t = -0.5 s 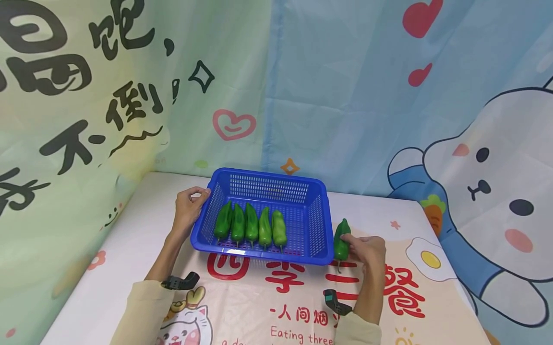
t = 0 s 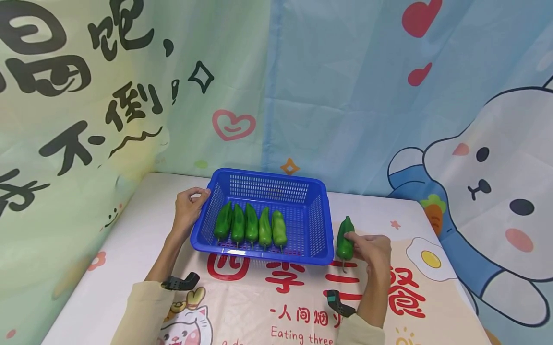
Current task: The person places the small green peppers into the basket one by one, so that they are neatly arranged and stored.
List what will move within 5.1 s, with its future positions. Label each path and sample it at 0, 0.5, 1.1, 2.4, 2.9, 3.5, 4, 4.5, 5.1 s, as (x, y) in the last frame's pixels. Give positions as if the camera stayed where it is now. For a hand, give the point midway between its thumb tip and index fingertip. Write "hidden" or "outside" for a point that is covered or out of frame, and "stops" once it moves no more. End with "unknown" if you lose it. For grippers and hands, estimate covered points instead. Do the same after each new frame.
dark green pepper: (346, 240) (348, 237) (348, 236) (336, 227) (325, 218) (307, 216) (298, 218) (295, 223) (292, 227)
right hand: (357, 235) (358, 232) (359, 230) (346, 221) (334, 213) (317, 213) (308, 216) (305, 214) (303, 214)

